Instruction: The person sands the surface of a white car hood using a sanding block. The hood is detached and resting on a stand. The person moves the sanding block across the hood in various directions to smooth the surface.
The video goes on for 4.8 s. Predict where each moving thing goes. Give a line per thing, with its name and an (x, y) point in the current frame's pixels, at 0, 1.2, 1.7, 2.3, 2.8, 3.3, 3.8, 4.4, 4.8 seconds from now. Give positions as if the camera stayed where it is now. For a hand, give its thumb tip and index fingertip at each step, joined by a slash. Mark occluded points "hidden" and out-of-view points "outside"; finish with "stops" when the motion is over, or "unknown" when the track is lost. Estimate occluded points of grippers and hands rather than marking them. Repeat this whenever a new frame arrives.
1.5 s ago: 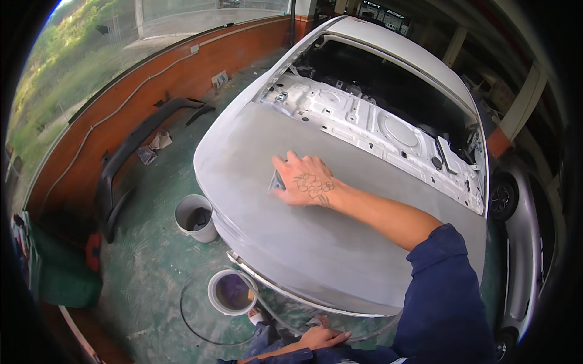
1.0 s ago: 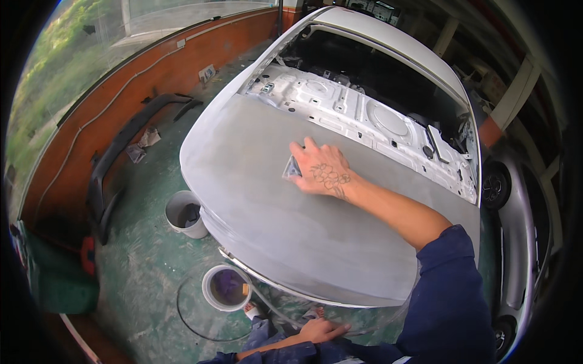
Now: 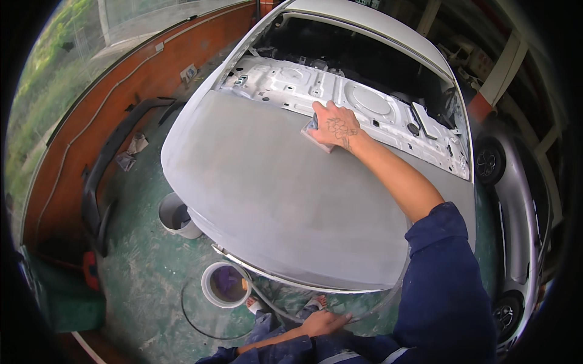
blue pneumatic block sander: (314, 129) (304, 208) (340, 134) (349, 205) (366, 172) (390, 172) (320, 141) (358, 154) (420, 179)
grey air hose: (291, 318) (304, 308) (368, 302) (393, 317) (399, 304) (411, 306) (397, 288) (409, 292) (415, 303)
left hand: (342, 324)/(351, 318) (354, 303)/(348, 308) (356, 304)/(349, 307) (376, 316)/(367, 321) (385, 306)/(375, 318) (395, 309)/(386, 316) (383, 294)/(377, 308) (396, 303)/(388, 311) (396, 316)/(392, 314)
right hand: (313, 132)/(320, 114) (305, 222)/(309, 196) (336, 135)/(347, 120) (347, 217)/(353, 195) (366, 180)/(369, 161) (388, 181)/(392, 162) (320, 144)/(322, 125) (357, 161)/(361, 143) (420, 185)/(425, 167)

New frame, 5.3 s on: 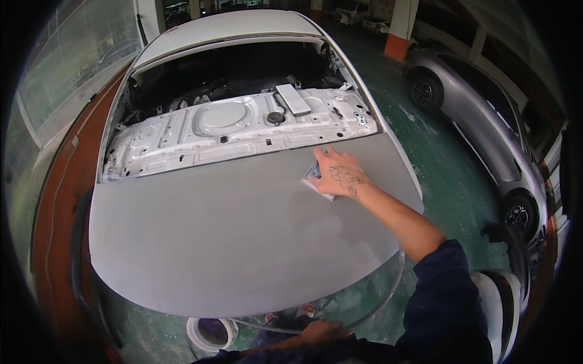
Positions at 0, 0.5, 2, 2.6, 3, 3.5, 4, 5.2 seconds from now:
blue pneumatic block sander: (314, 176) (316, 184) (368, 201) (394, 216) (336, 258) (400, 201) (395, 217) (407, 171)
grey air hose: (369, 315) (362, 322) (369, 332) (375, 339) (373, 356) (406, 310) (434, 287) (441, 234)
left hand: (349, 337)/(337, 334) (337, 343)/(329, 340) (346, 351)/(333, 347) (346, 354)/(331, 351) outside/(330, 360) (381, 333)/(368, 334) (422, 299)/(416, 299) (319, 302)/(321, 299)
right hand: (316, 179)/(323, 157) (315, 187)/(327, 172) (370, 196)/(382, 187) (389, 213)/(405, 204) (334, 268)/(350, 250) (400, 200)/(411, 187) (398, 227)/(397, 207) (409, 177)/(407, 161)

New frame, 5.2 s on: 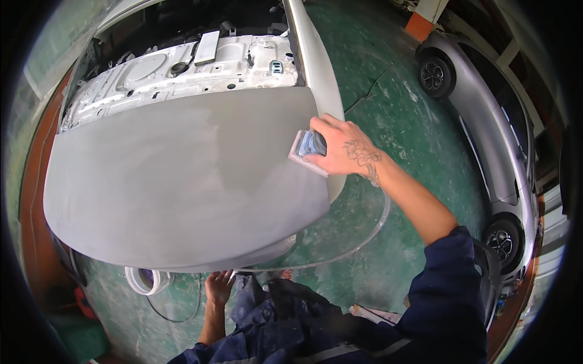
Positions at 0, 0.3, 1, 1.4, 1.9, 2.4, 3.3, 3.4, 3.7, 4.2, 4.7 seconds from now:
blue pneumatic block sander: (312, 147) (311, 171) (317, 157) (321, 176) (227, 208) (309, 185) (232, 192) (216, 200) (243, 177) (271, 195) (302, 214)
grey primed car hood (trunk lid): (189, 177) (185, 180) (189, 180) (188, 176) (190, 176) (189, 173) (180, 169) (181, 169) (179, 165) (186, 166) (188, 166)
grey air hose: (342, 257) (343, 265) (343, 276) (340, 294) (284, 326) (301, 313) (287, 318) (286, 318) (296, 298) (247, 325) (273, 318)
left hand: (216, 272)/(219, 270) (217, 273)/(220, 270) (215, 271)/(220, 266) (176, 273)/(194, 266) (162, 268)/(185, 262) (163, 261)/(188, 259) (163, 258)/(185, 258) (162, 259)/(184, 258) (161, 258)/(184, 257) (161, 258)/(184, 256) (139, 257)/(164, 259)
right hand: (312, 157)/(316, 132) (311, 185)/(320, 155) (318, 160)/(332, 138) (322, 181)/(339, 160) (232, 221)/(245, 197) (305, 187)/(326, 168) (234, 197)/(251, 172) (221, 203)/(236, 178) (242, 177)/(261, 153) (201, 232)/(208, 212) (298, 216)/(326, 209)

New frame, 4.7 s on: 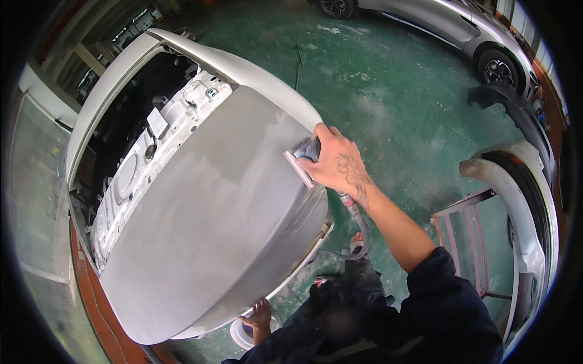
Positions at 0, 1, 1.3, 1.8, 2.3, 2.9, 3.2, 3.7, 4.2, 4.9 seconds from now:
blue pneumatic block sander: (305, 159) (306, 201) (317, 175) (324, 142) (322, 142) (299, 214) (320, 166) (323, 163) (308, 194) (273, 244)
grey primed car hood (trunk lid): (219, 220) (215, 216) (213, 219) (216, 219) (214, 223) (209, 215) (217, 219) (217, 218) (205, 217) (215, 212)
grey air hose: (355, 257) (335, 253) (329, 251) (347, 232) (350, 224) (325, 252) (314, 263) (320, 263) (314, 268) (312, 278)
left hand: (234, 315)/(255, 302) (233, 311)/(245, 307) (235, 308)/(247, 305) (240, 310)/(249, 307) (236, 315)/(244, 312) (237, 311)/(243, 309) (236, 310)/(242, 308) (237, 308)/(241, 307) (240, 317)/(237, 315) (236, 310)/(242, 310)
right hand: (304, 163)/(319, 142) (294, 210)/(320, 194) (310, 183)/(333, 169) (322, 147)/(341, 138) (320, 151)/(337, 136) (291, 218)/(315, 205) (317, 168)/(333, 166) (322, 159)/(337, 160) (301, 197)/(323, 185) (268, 253)/(291, 232)

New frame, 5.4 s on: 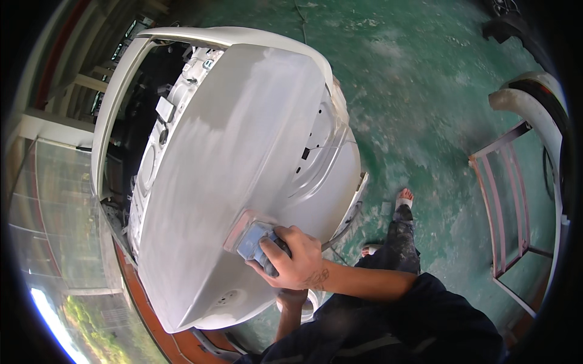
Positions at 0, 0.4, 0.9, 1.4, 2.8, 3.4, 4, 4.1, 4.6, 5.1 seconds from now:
blue pneumatic block sander: (255, 240) (266, 184) (296, 136) (262, 209) (280, 112) (256, 137) (261, 57) (236, 56) (206, 212) (267, 248)
grey primed car hood (trunk lid): (246, 184) (241, 187) (242, 184) (237, 196) (233, 208) (226, 211) (224, 208) (225, 206) (226, 214) (225, 218)
grey air hose: (335, 240) (339, 237) (343, 232) hidden hidden hidden (384, 138) (389, 150) (328, 292) (340, 283)
left hand: (278, 280)/(285, 278) (280, 280)/(288, 274) (274, 287)/(287, 278) (268, 308)/(280, 293) (258, 327)/(257, 308) (253, 329)/(251, 311) (252, 328)/(248, 311) (253, 328)/(249, 309) (257, 326)/(256, 306) (263, 317)/(262, 299)
right hand: (258, 252)/(267, 229) (267, 209)/(275, 182) (290, 160)/(311, 129) (267, 222)/(274, 195) (302, 119)/(286, 130) (278, 146)/(262, 158) (296, 69)/(273, 69) (268, 79)/(241, 71) (237, 217)/(219, 226) (294, 246)/(279, 259)

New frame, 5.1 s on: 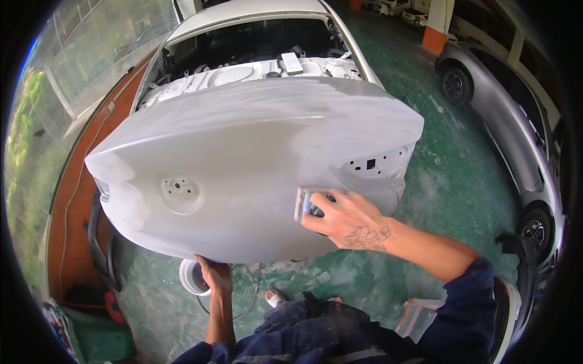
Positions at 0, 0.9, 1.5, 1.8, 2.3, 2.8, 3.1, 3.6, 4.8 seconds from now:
blue pneumatic block sander: (312, 205) (298, 215) (316, 231) (376, 212) (378, 214) (381, 213) (378, 210) (355, 230) (377, 224)
grey primed car hood (trunk lid): (253, 166) (272, 172) (270, 169) (265, 165) stops
grey air hose: (339, 262) (339, 269) (354, 272) (356, 264) (362, 262) (361, 259) (359, 251) (384, 268) (354, 251)
left hand: (195, 256)/(206, 243) (194, 254)/(214, 252) (191, 252)/(211, 252) (189, 249)/(209, 252) (186, 249)/(203, 250) (186, 248)/(202, 248) stops
right hand: (327, 219)/(316, 217) (291, 232)/(302, 217) (308, 240)/(329, 230) (369, 219)/(386, 211) (374, 220)/(390, 211) (378, 216)/(394, 210) (373, 214)/(391, 210) (345, 237)/(367, 231) (364, 232)/(383, 228)

